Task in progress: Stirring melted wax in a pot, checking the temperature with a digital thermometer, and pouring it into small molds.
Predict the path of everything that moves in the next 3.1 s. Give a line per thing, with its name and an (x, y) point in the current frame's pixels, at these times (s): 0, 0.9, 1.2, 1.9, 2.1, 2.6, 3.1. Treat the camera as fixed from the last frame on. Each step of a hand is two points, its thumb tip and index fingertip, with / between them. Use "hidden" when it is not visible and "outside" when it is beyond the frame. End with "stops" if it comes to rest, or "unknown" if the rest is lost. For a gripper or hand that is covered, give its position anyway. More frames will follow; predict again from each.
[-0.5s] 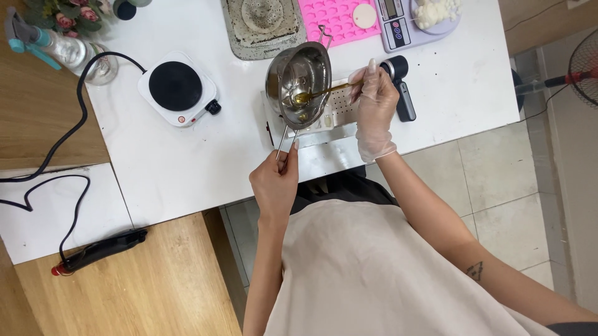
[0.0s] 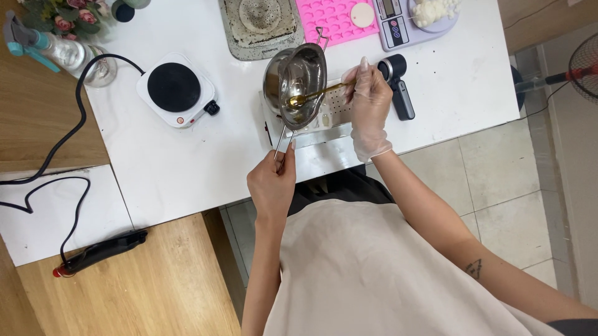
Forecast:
steel melting pot with wire handle: (295, 87) (287, 86) (271, 85) stops
gold long-handled spoon: (322, 91) (334, 90) (343, 95) (336, 103) (332, 106) stops
left hand: (290, 148)/(286, 171) (284, 146)/(282, 168) (271, 145)/(275, 168) stops
right hand: (363, 64)/(348, 81) (377, 63)/(361, 80) (388, 70)/(367, 86) (364, 88)/(352, 106) (354, 93)/(346, 110) (352, 95)/(345, 110) (346, 97)/(342, 109)

